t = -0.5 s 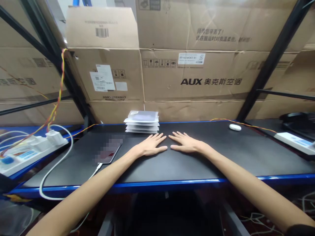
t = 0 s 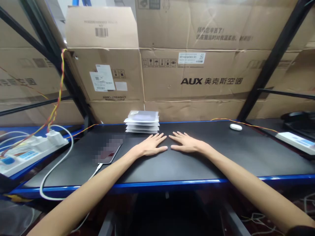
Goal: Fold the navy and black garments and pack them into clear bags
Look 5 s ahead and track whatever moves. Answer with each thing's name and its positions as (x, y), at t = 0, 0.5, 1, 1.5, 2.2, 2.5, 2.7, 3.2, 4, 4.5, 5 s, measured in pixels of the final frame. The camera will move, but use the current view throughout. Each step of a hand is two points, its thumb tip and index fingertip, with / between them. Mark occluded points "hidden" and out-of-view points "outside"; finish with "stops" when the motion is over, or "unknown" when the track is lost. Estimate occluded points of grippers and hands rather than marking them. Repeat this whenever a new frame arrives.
frosted clear plastic bag: (143, 116) (143, 116) (143, 116) (143, 116) (143, 116) (143, 116) (143, 116) (143, 116) (145, 116) (153, 116) (174, 137)

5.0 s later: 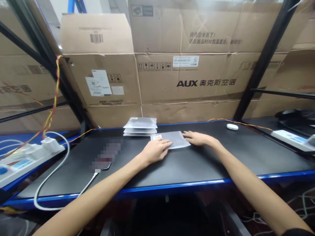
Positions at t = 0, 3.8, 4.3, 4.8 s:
frosted clear plastic bag: (171, 140) (169, 136) (170, 135) (170, 133)
navy garment: hidden hidden (174, 144) (175, 153)
left hand: (167, 150)/(173, 144) (167, 144)/(169, 138) (167, 147)/(172, 145) (161, 155)/(168, 156)
right hand: (185, 141)/(181, 134) (182, 144)/(183, 148) (188, 141)/(189, 145) (185, 142)/(181, 134)

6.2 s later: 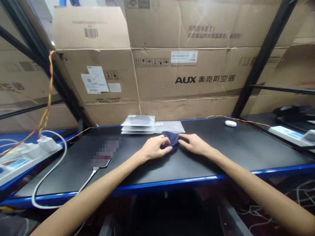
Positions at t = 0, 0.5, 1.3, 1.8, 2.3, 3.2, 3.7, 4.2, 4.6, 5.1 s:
navy garment: (171, 140) (174, 142) (174, 147) (178, 147) (173, 147) (165, 148) (165, 154) (167, 157) stops
left hand: (172, 148)/(169, 146) (175, 141)/(173, 143) (158, 142)/(155, 146) (170, 153)/(167, 149) (157, 141)/(158, 140) (141, 151)/(144, 147) (134, 168)/(138, 171) (146, 149)/(147, 150) (154, 142)/(156, 140) (152, 136)/(155, 136)
right hand: (180, 141)/(175, 137) (177, 150)/(169, 140) (198, 152)/(185, 143) (192, 147)/(186, 143) (191, 152)/(185, 144) (192, 149)/(189, 149) (204, 162)/(201, 166) (197, 149)/(192, 147) (192, 144)/(187, 143) (185, 133)/(183, 134)

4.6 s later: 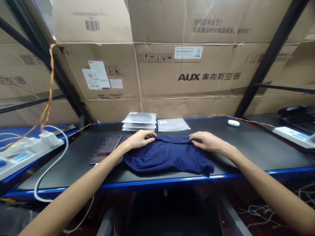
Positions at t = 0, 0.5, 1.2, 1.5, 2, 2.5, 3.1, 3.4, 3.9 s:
frosted clear plastic bag: (140, 117) (140, 117) (140, 117) (140, 117) (140, 117) (142, 118) (159, 122) (173, 137) (170, 138)
left hand: (155, 139)/(157, 138) (153, 134)/(156, 133) (155, 136)/(156, 137) (163, 145)/(165, 135) (163, 149)/(164, 136) (141, 124)/(147, 117) (154, 128)/(159, 122) (167, 145)/(173, 140) (148, 145)/(160, 138)
right hand: (193, 143)/(188, 141) (187, 132)/(184, 132) (177, 134)/(175, 132) (174, 142)/(170, 134) unknown

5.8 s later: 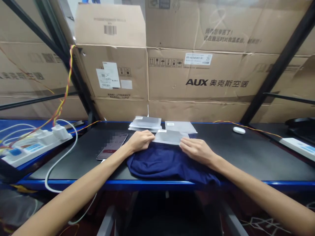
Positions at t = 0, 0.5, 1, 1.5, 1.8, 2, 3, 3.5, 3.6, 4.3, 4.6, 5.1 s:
frosted clear plastic bag: (171, 137) (170, 137) (174, 136) (174, 136) (173, 136) (172, 137) (178, 126) stops
black garment: hidden hidden (175, 141) (176, 143) (176, 153) (175, 158) (176, 151) (185, 145) (185, 147) (183, 144) (193, 138) (194, 146)
left hand: (149, 139)/(153, 142) (149, 138)/(156, 138) (171, 145)/(176, 138) (171, 144)/(177, 143) (162, 154)/(171, 157) (158, 166)/(174, 163) (163, 154)/(174, 152) (181, 156)/(186, 149) (175, 158)/(187, 148) (171, 149)/(176, 147) (189, 144)/(188, 140) (198, 152)/(192, 149)
right hand: (182, 147)/(179, 148) (191, 147)/(189, 149) (188, 148)/(186, 149) (191, 146)/(190, 147) (192, 147)/(192, 149) (189, 147)/(183, 141) (192, 129)/(188, 126) (195, 150)/(189, 144) (196, 150)/(189, 144) (197, 153)/(190, 144) (201, 145)/(193, 140) (200, 146)/(192, 141)

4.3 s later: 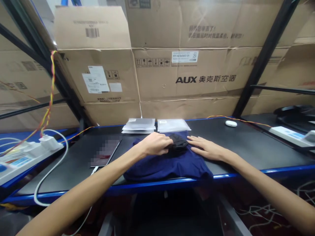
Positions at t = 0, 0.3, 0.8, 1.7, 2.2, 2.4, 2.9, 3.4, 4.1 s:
black garment: (178, 143) (187, 135) (188, 143) (172, 147) (177, 148) (175, 149) (162, 150) (164, 150) (165, 156)
left hand: (166, 149)/(170, 146) (183, 142)/(182, 138) (192, 149)/(186, 147) (154, 150)/(156, 148) (174, 151)/(169, 146) (162, 143)/(164, 141) (128, 149)/(131, 147) (142, 148)/(145, 144) (138, 166)/(142, 168)
right hand: (192, 150)/(185, 142) (194, 142)/(187, 138) (194, 143)/(186, 138) (194, 148)/(188, 139) (194, 148)/(188, 139) (194, 148)/(189, 139) (194, 148)/(188, 139) (194, 150)/(190, 147) (199, 165)/(195, 167)

